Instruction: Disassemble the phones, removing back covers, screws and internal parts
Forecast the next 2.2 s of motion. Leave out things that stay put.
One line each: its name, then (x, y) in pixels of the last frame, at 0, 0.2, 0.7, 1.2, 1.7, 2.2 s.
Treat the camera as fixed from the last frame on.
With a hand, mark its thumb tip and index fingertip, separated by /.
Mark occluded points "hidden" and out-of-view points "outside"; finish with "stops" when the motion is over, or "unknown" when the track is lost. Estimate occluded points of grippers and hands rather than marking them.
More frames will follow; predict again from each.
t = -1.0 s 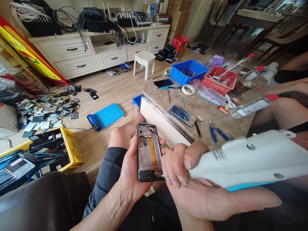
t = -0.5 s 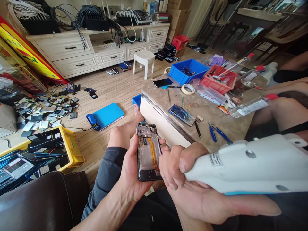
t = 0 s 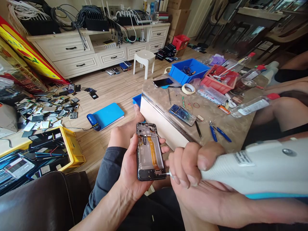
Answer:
white electric screwdriver: (257, 170) (259, 169) (260, 165) (260, 164) (261, 166) (256, 172)
left hand: (139, 135)/(156, 134) (136, 134)/(154, 133) (138, 134)/(154, 131) (138, 134)/(154, 132) (140, 135)/(156, 133) (141, 135)/(162, 140)

